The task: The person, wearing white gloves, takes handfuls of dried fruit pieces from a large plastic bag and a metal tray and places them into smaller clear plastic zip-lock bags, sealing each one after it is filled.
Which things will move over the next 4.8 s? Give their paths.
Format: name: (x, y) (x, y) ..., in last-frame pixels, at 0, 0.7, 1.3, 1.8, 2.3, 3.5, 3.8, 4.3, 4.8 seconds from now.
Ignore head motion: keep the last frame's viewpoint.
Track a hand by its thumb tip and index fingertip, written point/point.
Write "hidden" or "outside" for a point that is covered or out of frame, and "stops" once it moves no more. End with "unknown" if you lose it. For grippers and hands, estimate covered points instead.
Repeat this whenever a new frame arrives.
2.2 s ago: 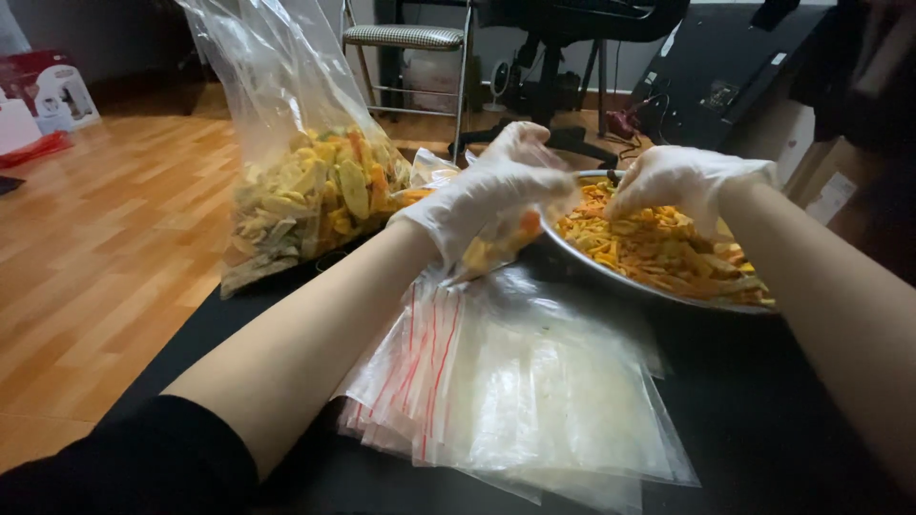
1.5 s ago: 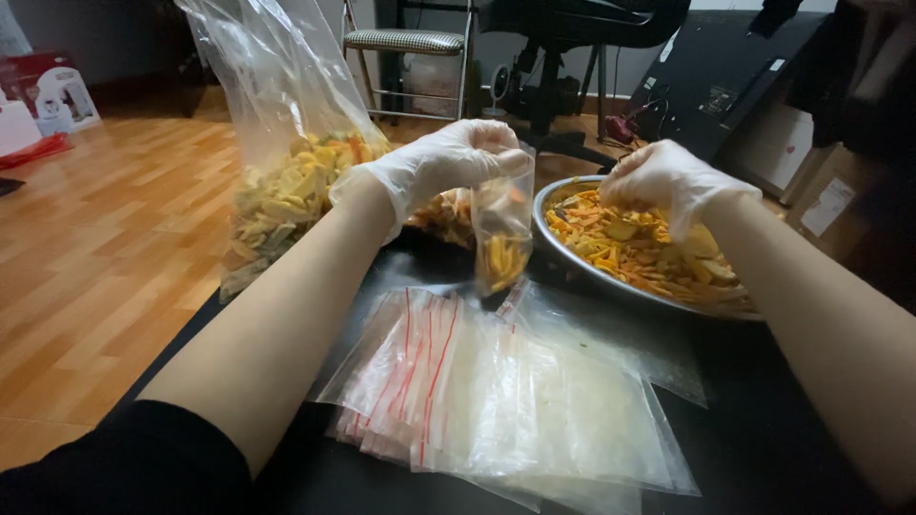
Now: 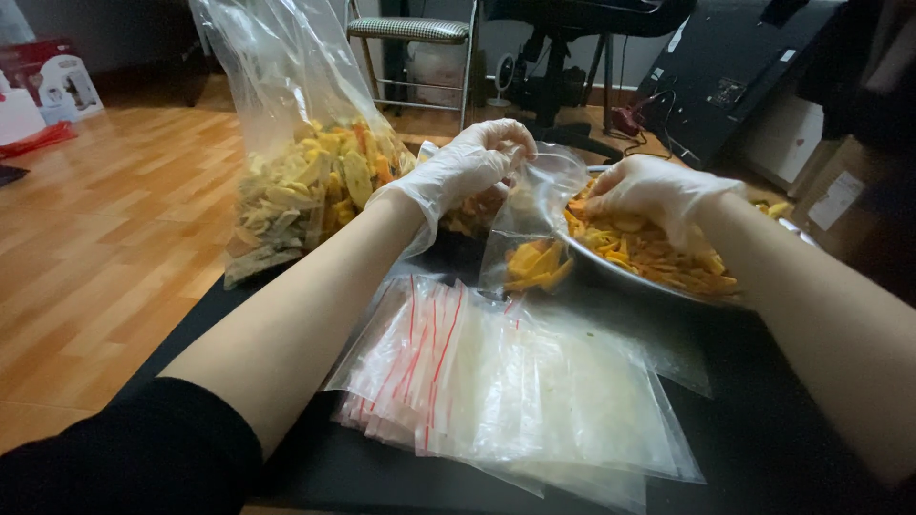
handful of dried fruit pieces: hidden hidden hidden hidden hidden hidden hidden (605, 152) (580, 137)
right hand: (577, 223)/(579, 212) (579, 170)/(585, 171) (574, 160)/(559, 165) (555, 220)/(571, 201) (570, 195)/(582, 191) (598, 159)/(599, 148) (570, 208)/(580, 187) (589, 135)/(591, 126) (583, 120)/(582, 113)

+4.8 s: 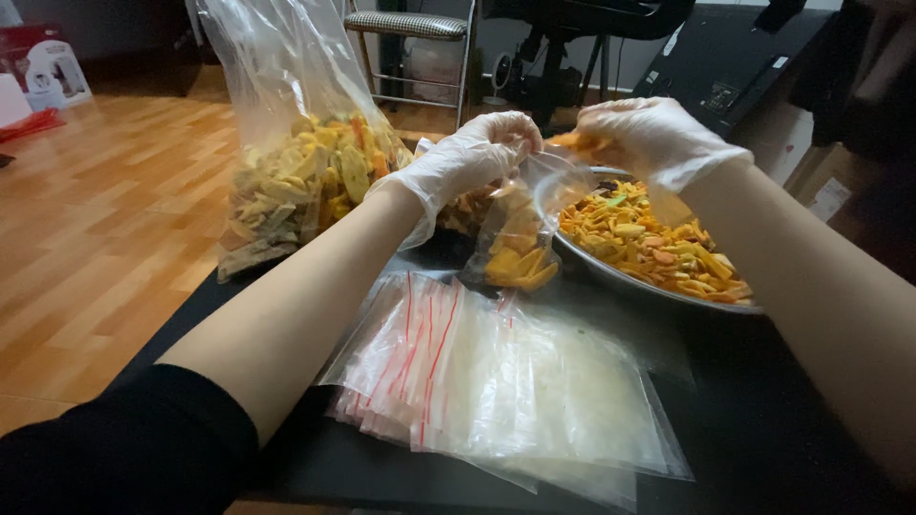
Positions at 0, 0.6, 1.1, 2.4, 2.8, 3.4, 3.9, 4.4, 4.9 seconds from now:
handful of dried fruit pieces: (575, 142) (526, 205) hidden hidden hidden hidden hidden hidden hidden
handful of dried fruit pieces: hidden hidden hidden hidden hidden hidden (582, 131) (524, 207) hidden
right hand: (578, 125)/(577, 118) (584, 119)/(574, 131) (560, 221)/(564, 195) (564, 116)/(555, 152) (569, 211)/(571, 194) (572, 198)/(572, 178) (580, 145)/(572, 139) (585, 118)/(578, 122) (578, 226)/(578, 201)

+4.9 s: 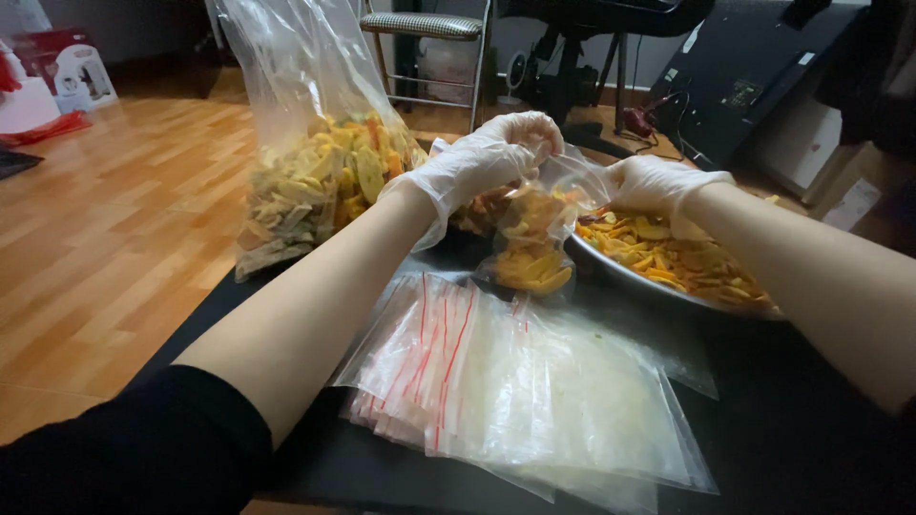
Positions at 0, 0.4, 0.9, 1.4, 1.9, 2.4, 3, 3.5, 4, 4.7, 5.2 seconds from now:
small clear zip-lock bag: (538, 223) (541, 221) (540, 221) (547, 218) (546, 223) (542, 222) (542, 218) (542, 219) (541, 218) (553, 186) (535, 202)
handful of dried fruit pieces: hidden hidden (596, 146) (576, 174) (554, 211) hidden hidden hidden hidden hidden hidden
handful of dried fruit pieces: hidden hidden hidden hidden hidden hidden hidden hidden (618, 148) (566, 155) hidden
left hand: (557, 145)/(568, 140) (557, 143)/(568, 140) (553, 144)/(558, 154) (569, 155)/(579, 148) (561, 149)/(576, 143) (551, 149)/(564, 156) (561, 140)/(565, 151) (555, 146)/(562, 153) (557, 145)/(561, 154) (557, 103)/(559, 108) (546, 121)/(555, 128)
right hand: (593, 225)/(594, 199) (594, 198)/(622, 163) (600, 159)/(597, 165) (583, 137)/(572, 155) (606, 208)/(602, 185) (633, 123)/(596, 117) (619, 180)/(603, 172) (586, 202)/(609, 201) (637, 171)/(630, 179) (626, 163)/(612, 170) (585, 222)/(583, 214)

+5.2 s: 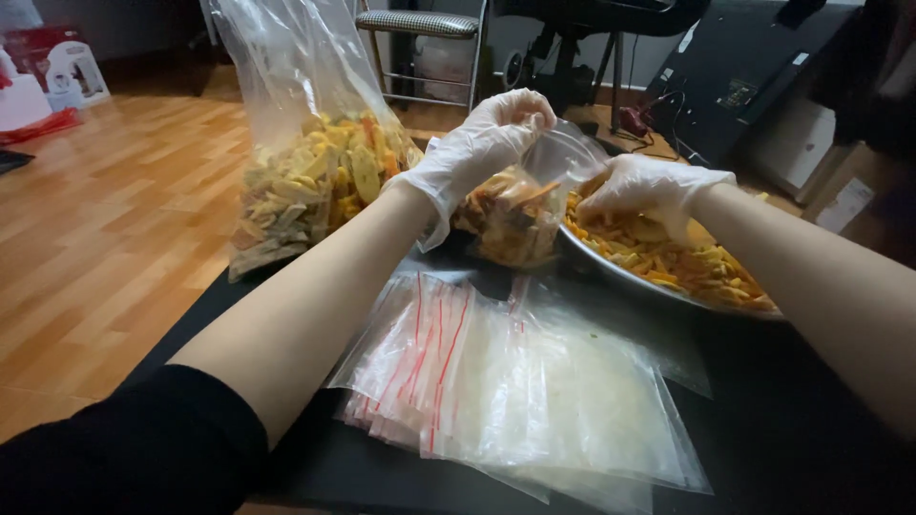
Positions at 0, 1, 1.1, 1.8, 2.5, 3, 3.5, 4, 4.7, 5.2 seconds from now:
small clear zip-lock bag: (532, 200) (529, 198) (527, 198) (536, 197) (525, 198) (519, 196) (541, 177) (548, 162) (539, 176) (528, 212)
left hand: (543, 119)/(552, 126) (535, 139)/(557, 119) (536, 135)/(552, 120) (542, 106)/(550, 117) (522, 119)/(545, 125) (536, 125)/(532, 120) (564, 124)/(537, 95) (582, 181)/(580, 173) (570, 159)/(562, 168) (563, 200)/(555, 210)
right hand: (583, 220)/(580, 212) (558, 106)/(550, 106) (560, 95)/(556, 105) (561, 209)/(576, 212) (568, 111)/(556, 130) (590, 101)/(554, 133) (552, 174)/(557, 162) (540, 162)/(535, 156) (569, 151)/(571, 147) (561, 176)/(560, 168)

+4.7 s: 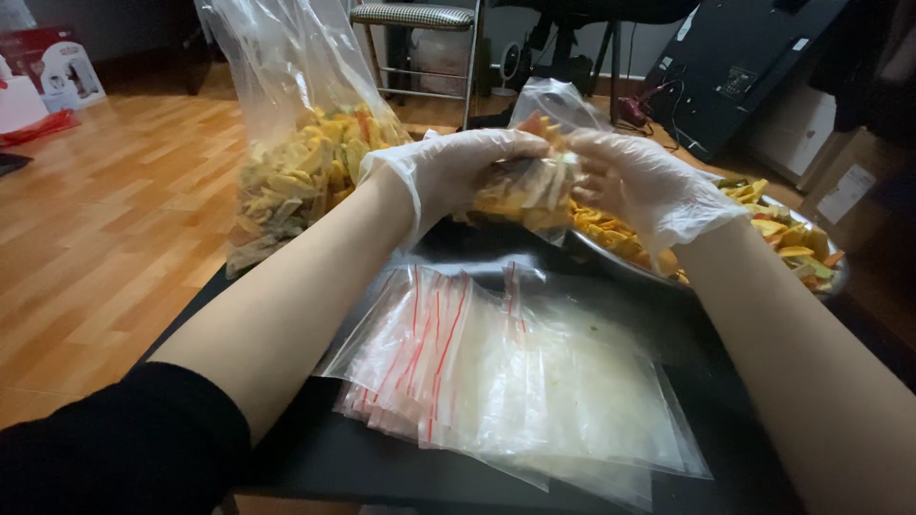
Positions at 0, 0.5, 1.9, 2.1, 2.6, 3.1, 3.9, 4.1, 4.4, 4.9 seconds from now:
small clear zip-lock bag: (534, 167) (523, 204) (546, 197) (547, 193) (535, 202) (528, 198) (541, 160) (545, 157) (534, 163) (532, 153)
left hand: (564, 149)/(557, 159) (558, 191)/(550, 201) (562, 220)/(590, 176) (562, 210)/(579, 181) (572, 176)/(566, 173) (542, 121)/(555, 146) (558, 147)/(554, 135) (561, 148)/(560, 140) (566, 155)/(567, 139) (540, 132)/(536, 129)
right hand: (563, 141)/(565, 137) (554, 166)/(554, 158) (605, 115)/(616, 104) (615, 117)/(621, 123) (579, 125)/(590, 112) (611, 93)/(603, 104) (558, 125)/(561, 136) (560, 145)/(565, 144) (542, 152)/(553, 147) (554, 131)/(566, 130)

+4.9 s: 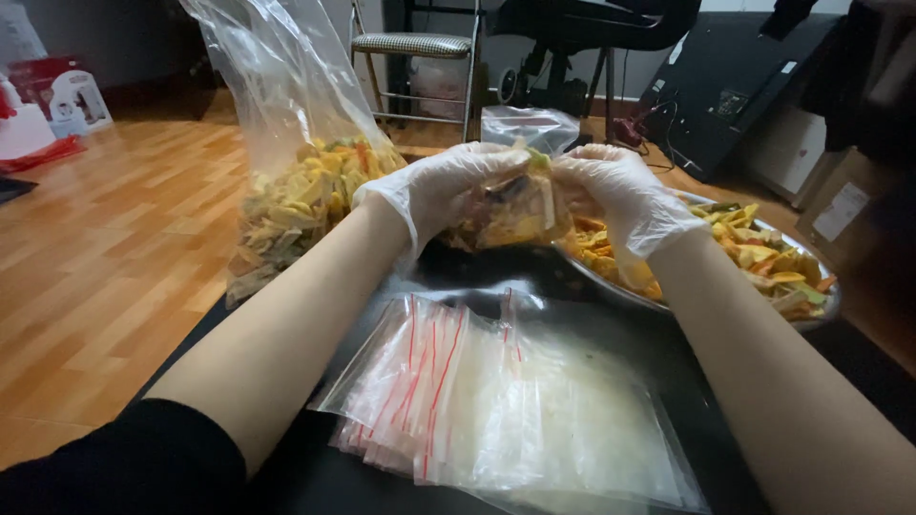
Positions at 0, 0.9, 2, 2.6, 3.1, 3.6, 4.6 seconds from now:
small clear zip-lock bag: (522, 183) (516, 208) (516, 215) (518, 214) (516, 215) (517, 217) (503, 217)
left hand: (529, 164)/(526, 160) (524, 154)/(517, 149) (492, 152)/(492, 157) (497, 150)/(500, 160) (506, 159)/(507, 161) (530, 167)/(527, 158) (517, 164)/(515, 155)
right hand: (542, 162)/(554, 161) (543, 168)/(552, 170) (577, 171)/(572, 168) (571, 165)/(574, 162) (566, 167)/(567, 168) (550, 169)/(555, 166) (549, 171)/(557, 168)

